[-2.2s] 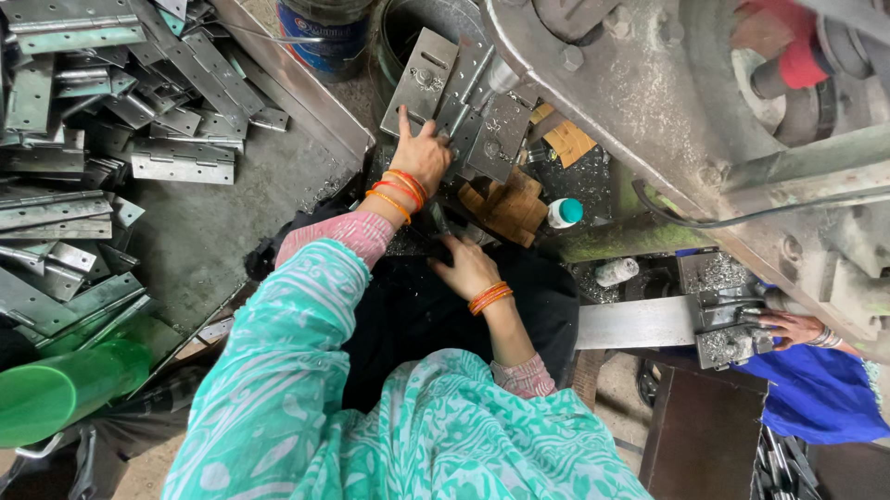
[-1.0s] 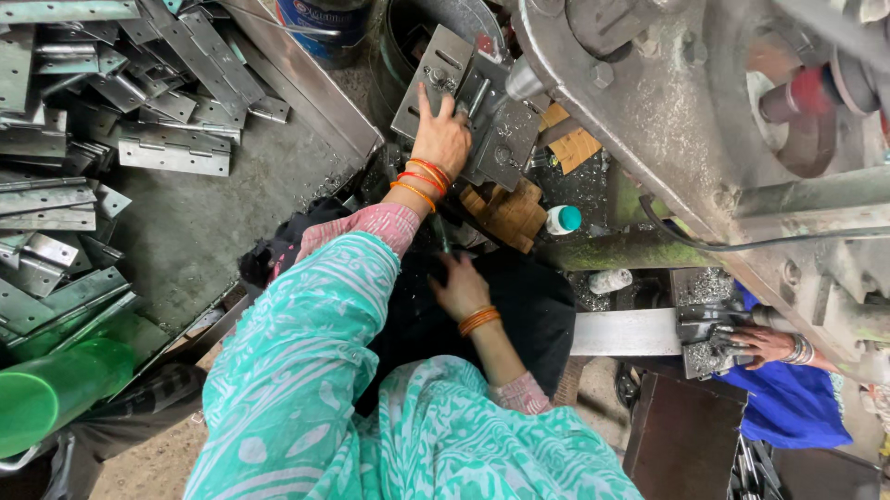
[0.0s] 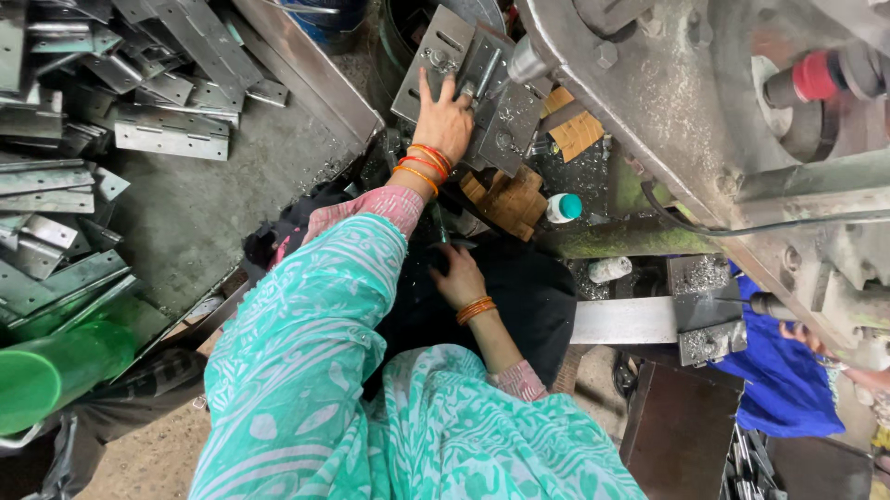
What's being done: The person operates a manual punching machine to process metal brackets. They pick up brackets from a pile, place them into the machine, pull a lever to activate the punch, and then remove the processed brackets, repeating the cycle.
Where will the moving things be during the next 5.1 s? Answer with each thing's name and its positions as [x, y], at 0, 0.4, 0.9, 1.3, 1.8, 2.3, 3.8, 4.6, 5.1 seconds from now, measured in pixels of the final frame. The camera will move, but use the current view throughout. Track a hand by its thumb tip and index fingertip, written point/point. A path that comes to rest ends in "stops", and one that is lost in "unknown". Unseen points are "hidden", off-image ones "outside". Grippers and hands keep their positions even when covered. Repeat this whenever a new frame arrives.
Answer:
metal lever with black grip: [439, 258] [445, 251] [437, 259] [431, 271] [436, 260] [441, 245] [460, 238] [447, 253] [449, 244]
steel hinge bracket: [484, 76] [488, 81] [486, 79] [492, 74] [490, 79] [465, 121] [474, 115] [476, 99] [481, 82]
left hand: [467, 122]/[465, 113] [468, 130]/[461, 125] [468, 128]/[459, 124] [472, 116]/[465, 106] [470, 122]/[465, 113] [445, 168]/[446, 146] [448, 155]/[453, 138] [460, 131]/[455, 128] [464, 124]/[460, 118]
right hand: [429, 275]/[435, 251] [435, 267]/[443, 244] [427, 269]/[435, 240] [421, 282]/[431, 252] [426, 272]/[434, 247] [430, 258]/[437, 234] [452, 247]/[462, 214] [437, 269]/[445, 241] [441, 255]/[451, 226]

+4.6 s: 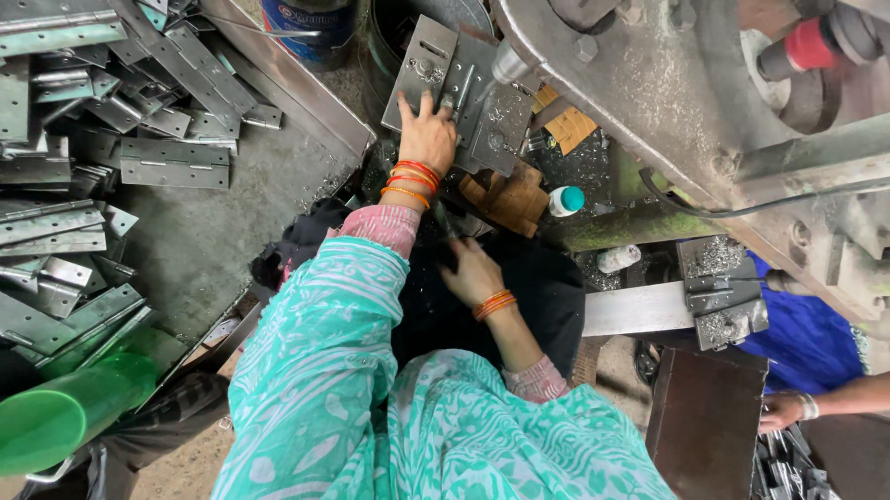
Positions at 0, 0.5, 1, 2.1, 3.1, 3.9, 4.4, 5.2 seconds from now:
metal lever with black grip: [449, 256] [450, 247] [437, 270] [449, 251] [446, 252] [439, 249] [440, 245] [438, 263]
steel hinge bracket: [464, 94] [468, 77] [472, 68] hidden hidden hidden hidden hidden
steel hinge bracket: [175, 164] [175, 164] [175, 164] [175, 164] [241, 247] [255, 122] [466, 80] [473, 64]
left hand: [451, 130]/[446, 126] [455, 122]/[450, 116] [461, 122]/[454, 105] [298, 144]/[289, 135] [246, 267]/[231, 238] [262, 137]/[228, 98] [438, 164]/[450, 149] [456, 144]/[445, 129]
right hand: [440, 272]/[446, 243] [443, 258]/[451, 228] [426, 284]/[430, 256] [444, 263]/[447, 239] [438, 263]/[440, 239] [432, 258]/[437, 235] [433, 260]/[440, 232] [431, 273]/[439, 240]

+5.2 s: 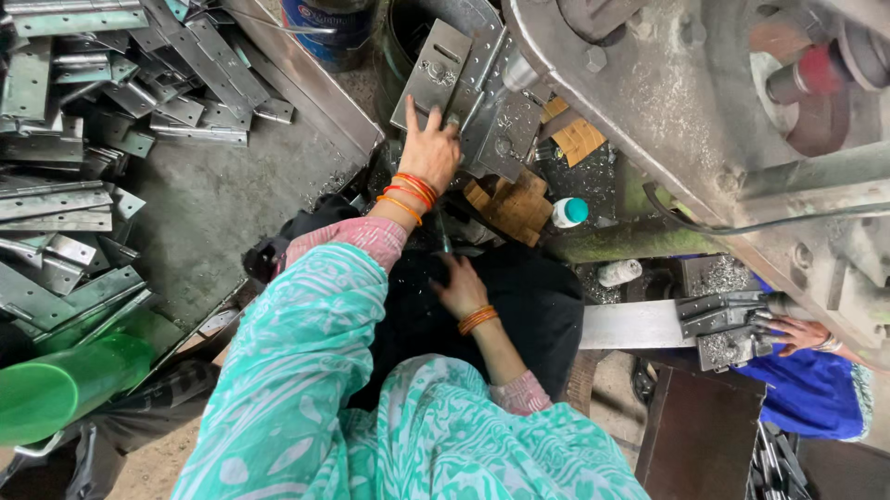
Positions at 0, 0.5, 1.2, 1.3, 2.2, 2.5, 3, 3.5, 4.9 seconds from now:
metal lever with black grip: [441, 269] [434, 276] [435, 276] [435, 275] [434, 277] [445, 253] [450, 245] [473, 267] [453, 247]
steel hinge bracket: [477, 78] [480, 68] [477, 85] [476, 81] [480, 80] [467, 103] [464, 136] [500, 150] [468, 103]
left hand: [460, 154]/[450, 140] [453, 140]/[449, 132] [463, 133]/[459, 123] [464, 132]/[459, 119] [464, 123]/[461, 114] [453, 161]/[445, 155] [457, 168]/[451, 157] [476, 135]/[470, 125] [456, 141]/[451, 135]
right hand: [433, 279]/[442, 247] [424, 293]/[429, 264] [423, 292]/[427, 265] [426, 287]/[430, 261] [427, 286]/[431, 257] [438, 264]/[445, 239] [442, 252]/[453, 223] [512, 175]/[518, 168] [448, 264]/[454, 239]

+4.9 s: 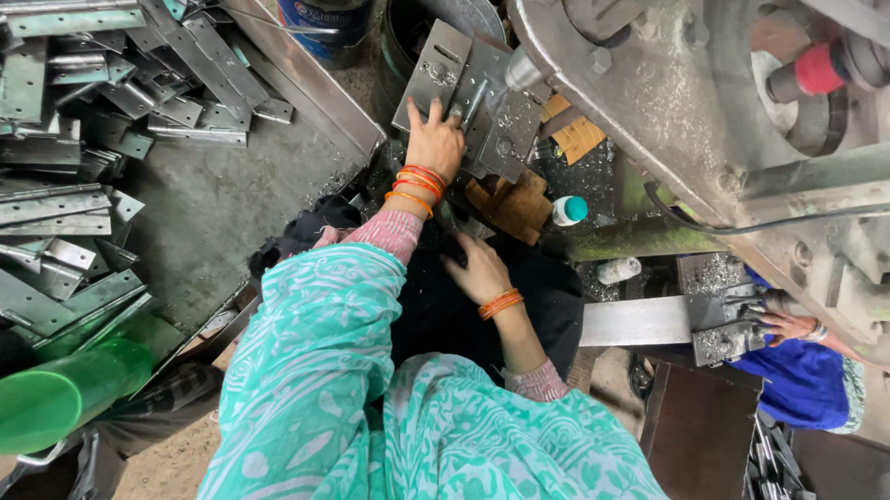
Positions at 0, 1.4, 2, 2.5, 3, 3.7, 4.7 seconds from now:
steel hinge bracket: [473, 106] [483, 77] hidden hidden hidden hidden hidden
steel hinge bracket: [204, 124] [204, 124] [204, 124] [216, 143] [229, 180] [245, 230] [241, 193]
steel hinge bracket: hidden hidden hidden hidden hidden [245, 268] [242, 232]
left hand: [459, 143]/[454, 136] [474, 131]/[462, 115] [436, 121]/[427, 106] [215, 143]/[208, 132] [228, 136]/[228, 135] [246, 222]/[232, 198] [217, 195]/[214, 179]

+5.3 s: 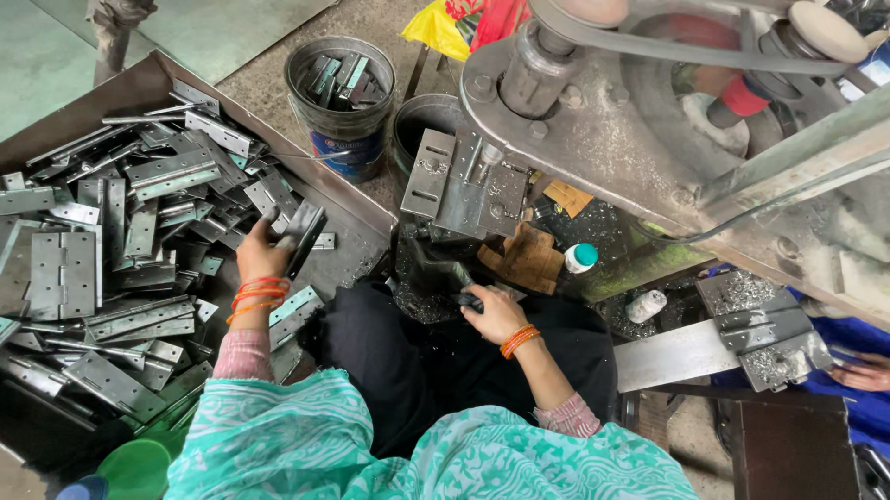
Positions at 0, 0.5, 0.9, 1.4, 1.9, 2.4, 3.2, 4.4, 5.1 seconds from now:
metal lever with black grip: [470, 300] [462, 307] [464, 310] [459, 341] [458, 312] [457, 321] stops
steel hinge bracket: [300, 232] [462, 187] [465, 182] [467, 179] [462, 174] [469, 186] [462, 177] [462, 182] [468, 176]
left hand: [290, 242]/[274, 211] [441, 222]/[450, 204] [452, 253]/[452, 226] [450, 237]/[451, 220] [452, 217]/[445, 212] [458, 214]/[450, 206] [451, 215]/[450, 209] [459, 202]/[450, 191] [460, 199]/[456, 195]
right hand: [463, 310]/[465, 294] [457, 313]/[460, 292] [454, 317]/[459, 292] [453, 351]/[454, 323] [454, 326]/[459, 298] [455, 336]/[461, 307] [447, 333]/[452, 307] [454, 338]/[458, 310] [457, 339]/[461, 313]

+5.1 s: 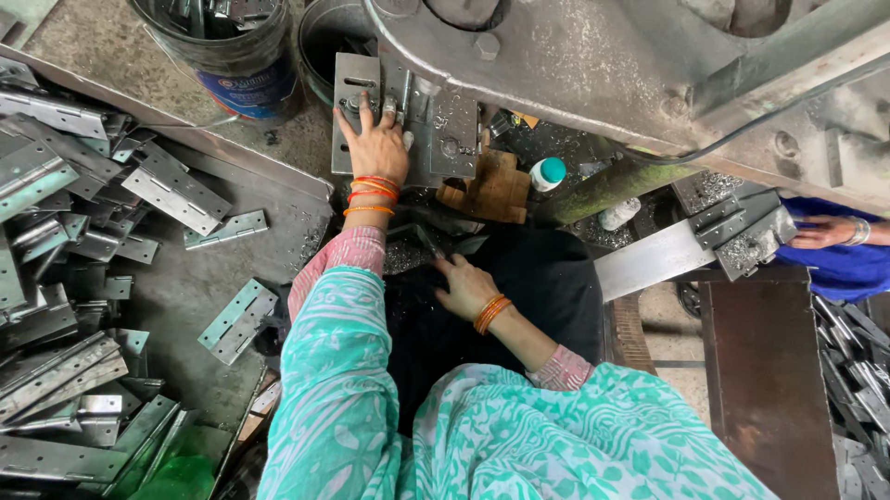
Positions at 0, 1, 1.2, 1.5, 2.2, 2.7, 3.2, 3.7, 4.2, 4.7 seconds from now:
metal lever with black grip: [437, 271] [431, 257] [428, 256] [429, 255] [458, 285] [458, 285] [442, 280] [432, 261] [435, 269] [434, 280]
steel hinge bracket: [405, 104] [400, 146] [402, 152] [406, 153] [441, 177] [396, 150] [409, 130] [401, 113] stops
left hand: [402, 131]/[396, 124] [410, 200]/[393, 194] [403, 201]/[397, 183] [404, 188]/[398, 177] [400, 178]/[402, 162] [386, 200]/[384, 178] [392, 176]/[399, 155] [394, 152]/[390, 151] [395, 148]/[389, 145] [401, 144]/[393, 141]
right hand: [440, 295]/[438, 264] [430, 285]/[432, 255] [432, 284]/[432, 253] [432, 284]/[432, 255] [476, 190]/[483, 174] [407, 210]/[401, 179] [436, 305]/[434, 272] [437, 290]/[434, 258] [432, 290]/[430, 257] [433, 308]/[432, 276]

